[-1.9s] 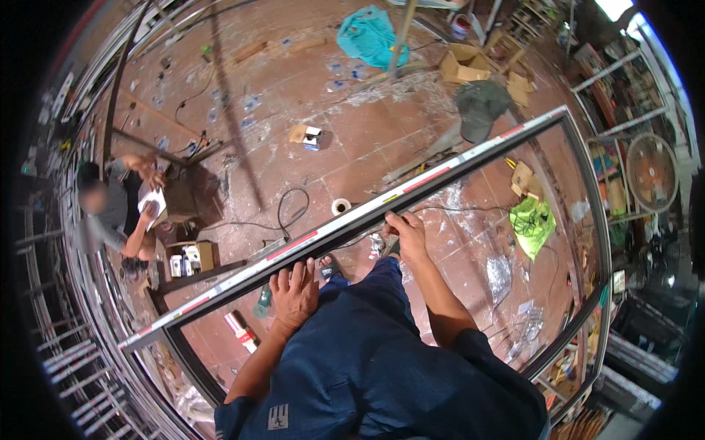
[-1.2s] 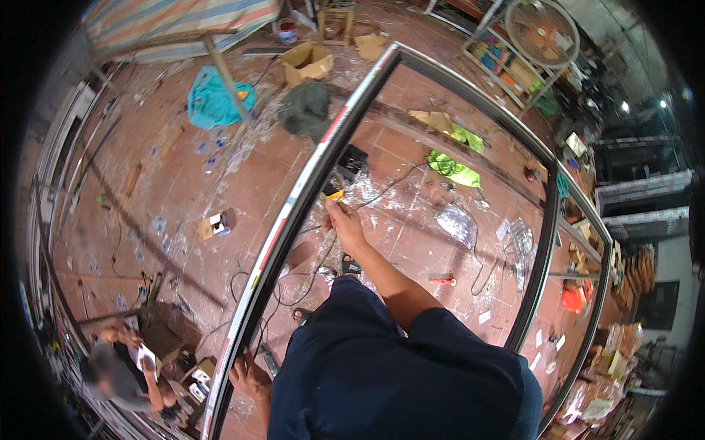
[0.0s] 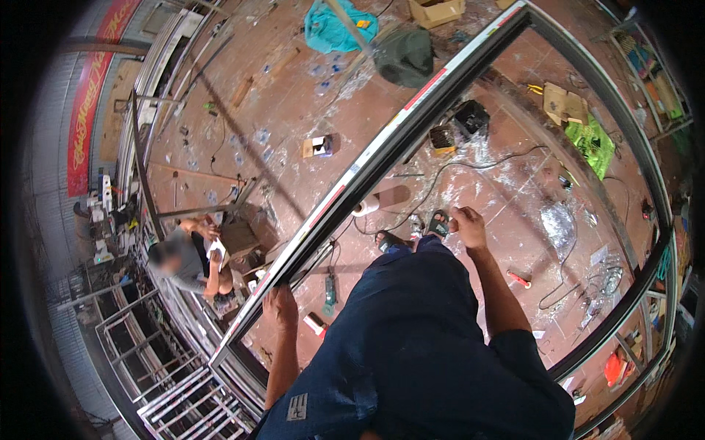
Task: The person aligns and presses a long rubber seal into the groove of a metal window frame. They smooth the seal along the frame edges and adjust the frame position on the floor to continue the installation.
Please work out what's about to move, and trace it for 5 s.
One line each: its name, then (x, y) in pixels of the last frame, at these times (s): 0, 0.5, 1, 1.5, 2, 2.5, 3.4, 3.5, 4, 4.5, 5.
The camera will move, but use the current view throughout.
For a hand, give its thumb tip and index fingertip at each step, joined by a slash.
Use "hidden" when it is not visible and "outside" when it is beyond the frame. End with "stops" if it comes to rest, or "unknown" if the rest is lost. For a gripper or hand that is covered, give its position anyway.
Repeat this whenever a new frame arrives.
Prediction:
long black rubber seal strip: (367, 181) (362, 194) (344, 208) (316, 243) (314, 243) (331, 224) (361, 195) (363, 192) (365, 191) stops
left hand: (287, 288)/(284, 287) (288, 287)/(285, 282) (287, 286)/(285, 280) (293, 283)/(292, 274) (294, 281)/(294, 271) (294, 278)/(294, 274) (291, 285)/(289, 282) stops
right hand: (453, 208)/(451, 218) (468, 223)/(468, 230) (352, 266)/(353, 260) (300, 264)/(305, 271) (317, 243)/(321, 250) (352, 205)/(354, 210) (370, 190)/(369, 203) (369, 189)/(369, 202) (373, 189)/(376, 201) (381, 179)/(381, 190) (391, 171)/(387, 180)

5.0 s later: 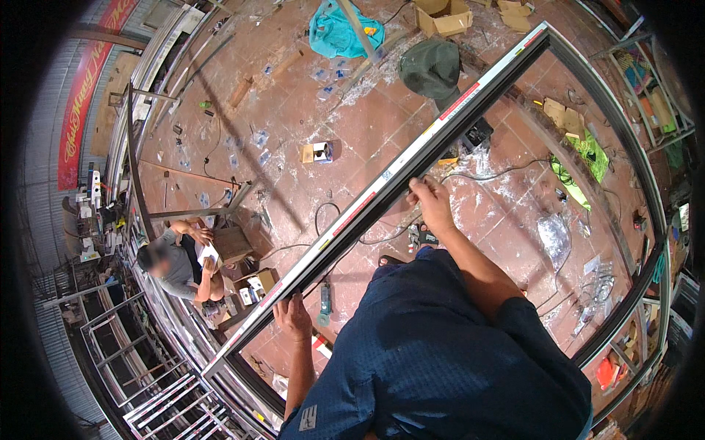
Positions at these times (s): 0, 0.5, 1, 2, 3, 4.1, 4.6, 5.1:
long black rubber seal strip: (388, 195) (388, 194) (388, 192) (388, 193) (390, 191) (400, 187) (415, 177) (403, 192)
right hand: (414, 179)/(409, 189) (419, 172)/(414, 180) (423, 168)/(420, 176) (440, 153)/(434, 161) (454, 136)/(447, 144) (480, 115)/(495, 97) (529, 68)/(535, 57) (541, 58)/(547, 47)

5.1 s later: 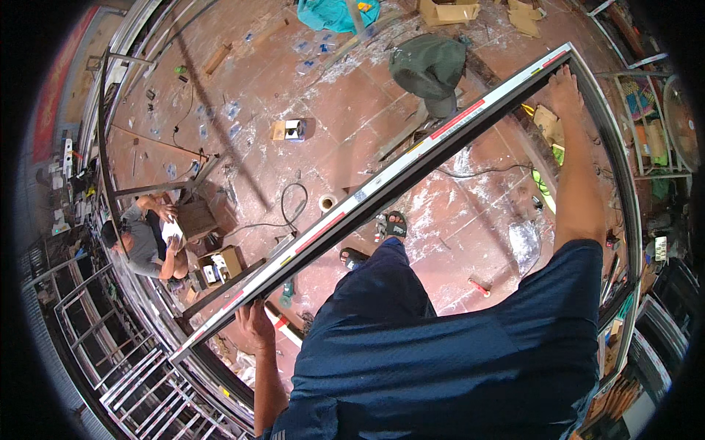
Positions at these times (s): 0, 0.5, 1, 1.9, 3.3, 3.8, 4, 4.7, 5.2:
long black rubber seal strip: (376, 206) (360, 212) (332, 229) (323, 236) (328, 233) (327, 232) stops
left hand: (259, 304)/(258, 300) (259, 302)/(260, 298) (264, 296)/(265, 290) (267, 292)/(266, 288) (264, 293)/(264, 292) stops
right hand: (551, 76)/(560, 66) (479, 127)/(499, 110) (398, 189)/(424, 167) (421, 170)/(447, 150) (382, 197)/(369, 197) (388, 196)/(377, 196) (390, 189)/(384, 185) (396, 183)/(390, 182) (405, 176)/(397, 173)

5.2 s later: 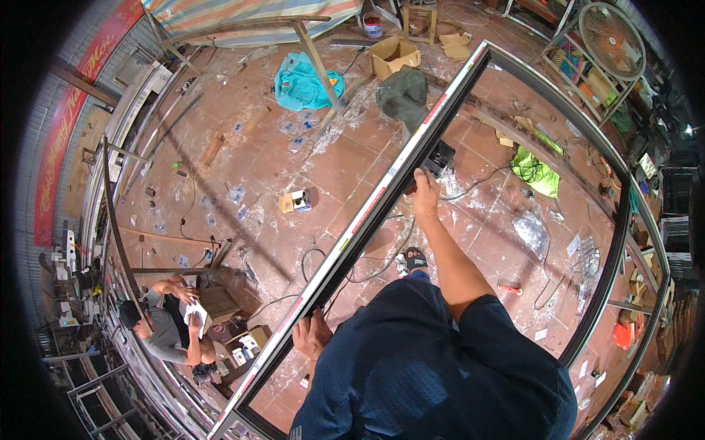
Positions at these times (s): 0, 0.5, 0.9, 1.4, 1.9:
right hand: (416, 171)/(408, 175) (417, 165)/(413, 167) (421, 161)/(414, 166) (422, 158)/(420, 162) (429, 153)/(420, 158)

